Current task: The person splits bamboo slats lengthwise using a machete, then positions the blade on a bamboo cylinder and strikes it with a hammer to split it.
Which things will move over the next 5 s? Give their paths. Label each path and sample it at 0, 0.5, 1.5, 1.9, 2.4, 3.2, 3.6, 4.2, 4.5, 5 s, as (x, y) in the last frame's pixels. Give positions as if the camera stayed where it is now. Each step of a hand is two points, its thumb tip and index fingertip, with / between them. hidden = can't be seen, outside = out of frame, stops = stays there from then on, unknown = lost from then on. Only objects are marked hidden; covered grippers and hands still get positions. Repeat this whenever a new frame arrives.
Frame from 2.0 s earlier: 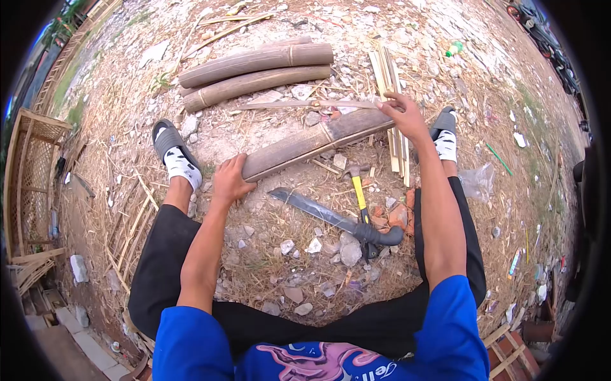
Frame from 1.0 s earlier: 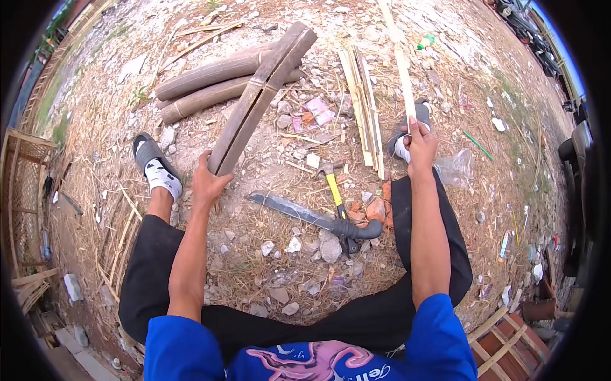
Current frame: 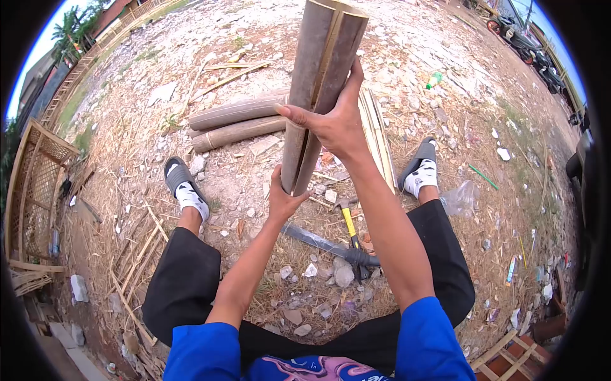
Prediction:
split bamboo cylinder: (315, 95) (283, 136) (270, 160) (288, 221) (278, 267) (263, 159) (263, 151) (267, 154) (269, 162) (285, 159)
machete with black wrapped handle: (334, 249) (334, 249) (334, 249) hidden hidden (328, 245) (340, 264) (348, 170) (315, 147) (317, 156)
left hand: (314, 193)/(281, 163) (297, 150)/(254, 82) (281, 145)/(259, 112) (268, 261)/(240, 267) (265, 322)/(245, 327) (267, 120)/(239, 67) (274, 128)/(238, 64) (290, 155)/(256, 87) (296, 161)/(257, 91) (307, 173)/(273, 95)
right hand: (284, 113)/(345, 60) (275, 131)/(296, 97) (257, 111)/(285, 117) (304, 277)/(316, 262) (316, 321)/(326, 323) (359, 272)/(364, 249) (364, 305)/(368, 293) (321, 297)/(345, 257) (293, 269)/(315, 230) (295, 267)/(338, 207)

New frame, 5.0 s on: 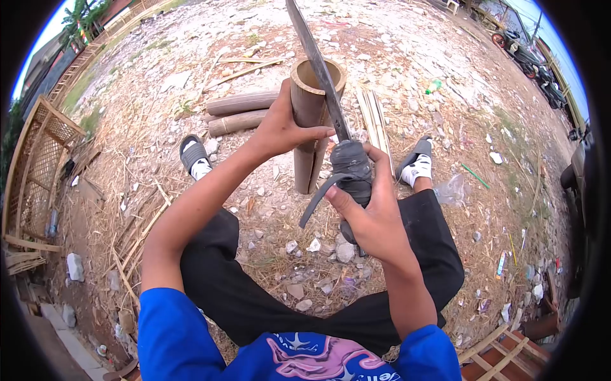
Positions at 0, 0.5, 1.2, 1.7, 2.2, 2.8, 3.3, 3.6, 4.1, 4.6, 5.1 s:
split bamboo cylinder: (312, 126) (328, 101) (328, 101) (325, 138) (320, 139) (320, 138) (319, 138) (317, 138) (305, 134) stops
machete with black wrapped handle: (339, 122) (309, 99) (278, 96) (310, 146) (306, 154) (308, 156) (305, 154) (301, 148) (278, 96) (273, 102) (267, 109)
left hand: (330, 135)/(306, 79) (311, 165)/(296, 137) (252, 166)/(252, 142) (262, 230)/(265, 178) (251, 238)/(256, 187) (254, 239)/(254, 184) (253, 238)/(252, 185) (247, 230)/(247, 181) (231, 172)/(229, 137) unknown
right hand: (327, 187)/(354, 153) (286, 140)/(313, 123) (347, 100)/(350, 90) (366, 123)/(359, 74) (318, 146)/(348, 91) (321, 142)/(344, 88) (316, 141)/(343, 87) (315, 133)/(341, 85) outside unknown

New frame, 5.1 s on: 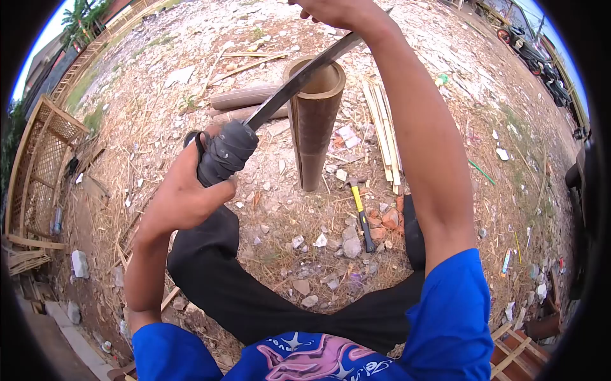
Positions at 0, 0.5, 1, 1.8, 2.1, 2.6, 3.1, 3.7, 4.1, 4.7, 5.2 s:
machete with black wrapped handle: (274, 102) (264, 99) (263, 91) (241, 102) (243, 105) (243, 106) (247, 105) (241, 105) (243, 101) (246, 96) (247, 91)
yellow-handled claw hammer: (360, 210) (360, 210) (361, 206) (370, 198) (424, 119) (398, 29) (394, 29) (490, 11) (485, 10) (384, 44) (397, 18)
left hand: (231, 181)/(231, 141) (231, 170)/(224, 143) (228, 163)/(219, 142) (202, 185)/(199, 148) (208, 185)/(201, 147) (210, 189)/(210, 150) (212, 184)/(212, 145) (211, 186)/(208, 151) (212, 180)/(207, 152) (216, 176)/(214, 153) (214, 172)/(207, 150)
right hand: outside (382, 156)/(385, 153) (359, 228)/(371, 215) (370, 213)/(378, 207) (426, 153)/(419, 141) (431, 68)/(427, 53) (434, 63)/(429, 48) (478, 28)/(467, 9) (475, 27)/(459, 7) (439, 61)/(430, 42) (427, 43)/(427, 29)

